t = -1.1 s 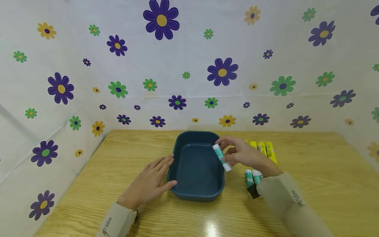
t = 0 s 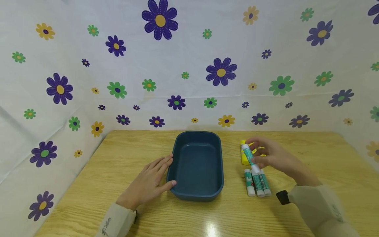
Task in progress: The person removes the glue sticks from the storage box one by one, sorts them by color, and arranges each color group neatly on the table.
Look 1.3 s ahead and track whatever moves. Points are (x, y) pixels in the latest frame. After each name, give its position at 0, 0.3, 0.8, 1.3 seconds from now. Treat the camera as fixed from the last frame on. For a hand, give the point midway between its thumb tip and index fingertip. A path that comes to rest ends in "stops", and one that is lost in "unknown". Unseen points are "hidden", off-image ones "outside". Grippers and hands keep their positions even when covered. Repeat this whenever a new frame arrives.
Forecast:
green and white glue stick: (250, 159) (260, 163) (271, 169) hidden
right hand: (247, 150) (256, 155) (266, 160) unknown

